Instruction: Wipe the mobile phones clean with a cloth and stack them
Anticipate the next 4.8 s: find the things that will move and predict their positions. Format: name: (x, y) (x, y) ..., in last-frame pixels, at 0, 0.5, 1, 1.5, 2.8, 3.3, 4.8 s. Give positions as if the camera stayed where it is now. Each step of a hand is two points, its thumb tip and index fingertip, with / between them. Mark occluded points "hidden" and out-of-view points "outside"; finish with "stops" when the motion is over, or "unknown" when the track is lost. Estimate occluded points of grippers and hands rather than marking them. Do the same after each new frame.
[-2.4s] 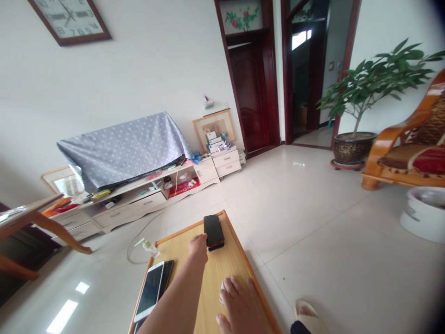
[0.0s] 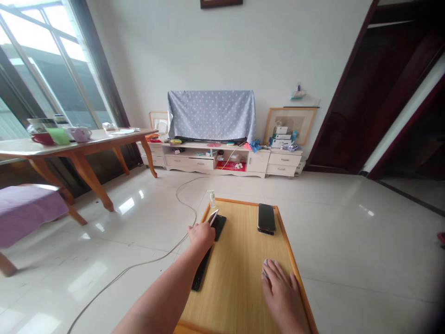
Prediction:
white and rose-gold smartphone: (210, 221) (241, 259) (252, 308) (245, 307) (238, 306) stops
small white wiping cloth: (265, 268) (272, 273) (286, 295) (238, 308) (255, 279) (245, 300) (241, 300)
left hand: (211, 229)/(210, 232) (230, 268)/(236, 253) (242, 323)/(240, 284) (231, 316)/(229, 284) (228, 318)/(228, 288) (231, 320)/(229, 288) (236, 324)/(233, 289)
right hand: (266, 279)/(262, 266) (277, 283)/(269, 271) (292, 298)/(286, 283) (237, 330)/(235, 302) (242, 297)/(245, 278) (244, 320)/(243, 293) (243, 319)/(235, 302)

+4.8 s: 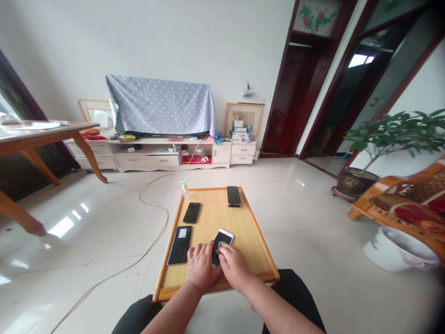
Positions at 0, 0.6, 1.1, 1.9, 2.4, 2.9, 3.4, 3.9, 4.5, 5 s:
white and rose-gold smartphone: (221, 247) (225, 245) (224, 245) (224, 245) (223, 245) (225, 246) (227, 242) (226, 238) stops
small white wiping cloth: (222, 246) (229, 241) (221, 245) (216, 240) (234, 232) (236, 238) (237, 231) (223, 234) (233, 225) (233, 223)
left hand: (220, 261)/(215, 242) (219, 260)/(214, 245) (217, 261)/(213, 245) (215, 261)/(210, 242) (217, 262)/(213, 244) (218, 261)/(217, 249) (218, 255)/(220, 249) (213, 253)/(217, 249) stops
right hand: (224, 255)/(218, 250) (225, 255)/(223, 245) (223, 253)/(219, 245) (216, 248)/(212, 240) (230, 247)/(228, 237) (236, 254)/(230, 241) (234, 242)/(224, 239) (230, 243)/(223, 231) (235, 238)/(228, 227) (239, 232)/(231, 223)

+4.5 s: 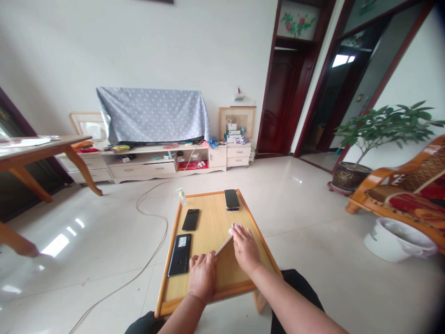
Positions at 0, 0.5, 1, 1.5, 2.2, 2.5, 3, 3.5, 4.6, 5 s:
white and rose-gold smartphone: (225, 244) (224, 243) (221, 245) (223, 248) (224, 248) (224, 249) (223, 249) (222, 249) (218, 233) (220, 229)
small white wiping cloth: (232, 230) (231, 228) (236, 239) (235, 241) (229, 246) (219, 255) (214, 251) (218, 241) (230, 261) (233, 258)
left hand: (213, 259)/(215, 257) (212, 259)/(215, 257) (209, 256)/(208, 247) (211, 256)/(209, 247) (216, 264)/(212, 250) (215, 263)/(211, 251) (212, 265)/(209, 249) (214, 263)/(210, 249) (225, 263)/(216, 248) (221, 261)/(217, 243)
right hand: (234, 243)/(226, 232) (237, 237)/(230, 228) (239, 236)/(236, 235) (240, 239)/(238, 241) (229, 257)/(225, 248) (222, 266)/(218, 254) (217, 259)/(212, 247) (220, 245)/(215, 238) (234, 259)/(229, 257) (229, 245)/(221, 233)

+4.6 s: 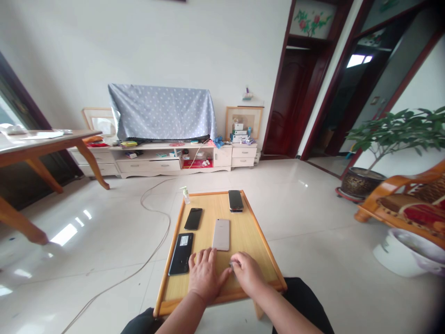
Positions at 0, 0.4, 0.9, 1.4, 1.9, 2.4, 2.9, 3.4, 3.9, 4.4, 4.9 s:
white and rose-gold smartphone: (222, 235) (224, 231) (222, 237) (229, 252) (230, 252) (228, 254) (224, 256) (230, 255) (222, 257) stops
small white wiping cloth: (233, 265) (236, 262) (239, 259) (250, 257) (248, 242) (242, 243) (234, 241) (220, 252) (233, 242) (236, 238) (241, 245)
left hand: (228, 267)/(218, 250) (223, 265)/(219, 245) (220, 260)/(219, 248) (222, 268)/(222, 255) (224, 269)/(223, 259) (222, 270)/(222, 259) (221, 269)/(220, 256) (218, 268)/(215, 248) (218, 270)/(211, 247) (218, 271)/(212, 249) (219, 273)/(215, 256)
right hand: (237, 263)/(232, 261) (232, 248)/(225, 235) (243, 251)/(238, 245) (253, 257)/(248, 256) (249, 244)/(245, 245) (242, 245)/(237, 247) (234, 248)/(228, 243) (221, 263)/(217, 253) (226, 256)/(224, 249) (230, 247)/(229, 241) (235, 258)/(233, 248)

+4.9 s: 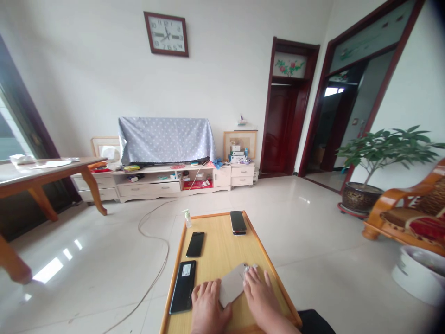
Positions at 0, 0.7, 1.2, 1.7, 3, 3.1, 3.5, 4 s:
small white wiping cloth: (248, 271) (225, 275) (247, 269) hidden (238, 277) (241, 277) (239, 291) (240, 280)
left hand: (227, 305)/(222, 285) (222, 302)/(218, 281) (227, 303)/(225, 287) (227, 301)/(229, 286) (225, 298)/(230, 282) (225, 297)/(229, 285) (225, 293)/(228, 287) (233, 305)/(229, 285)
right hand: (243, 287)/(240, 275) (225, 291)/(217, 285) (244, 292)/(239, 275) unknown

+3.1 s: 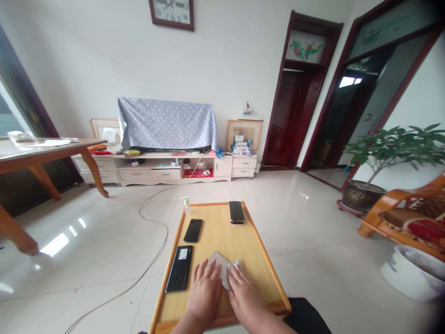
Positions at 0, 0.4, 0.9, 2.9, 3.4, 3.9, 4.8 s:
white and rose-gold smartphone: (222, 269) (226, 267) (226, 266) hidden (228, 267) (235, 262) (238, 248)
small white wiping cloth: (236, 264) (232, 277) (234, 267) (233, 250) (228, 246) (245, 253) (246, 258)
left hand: (219, 282)/(223, 270) (219, 279)/(222, 272) (227, 290)/(223, 271) unknown
right hand: (232, 289)/(226, 272) (230, 303)/(221, 279) (227, 292)/(225, 274) (228, 271)/(223, 260) (230, 257)/(226, 248) (247, 264)/(247, 252) (250, 246)/(248, 249)

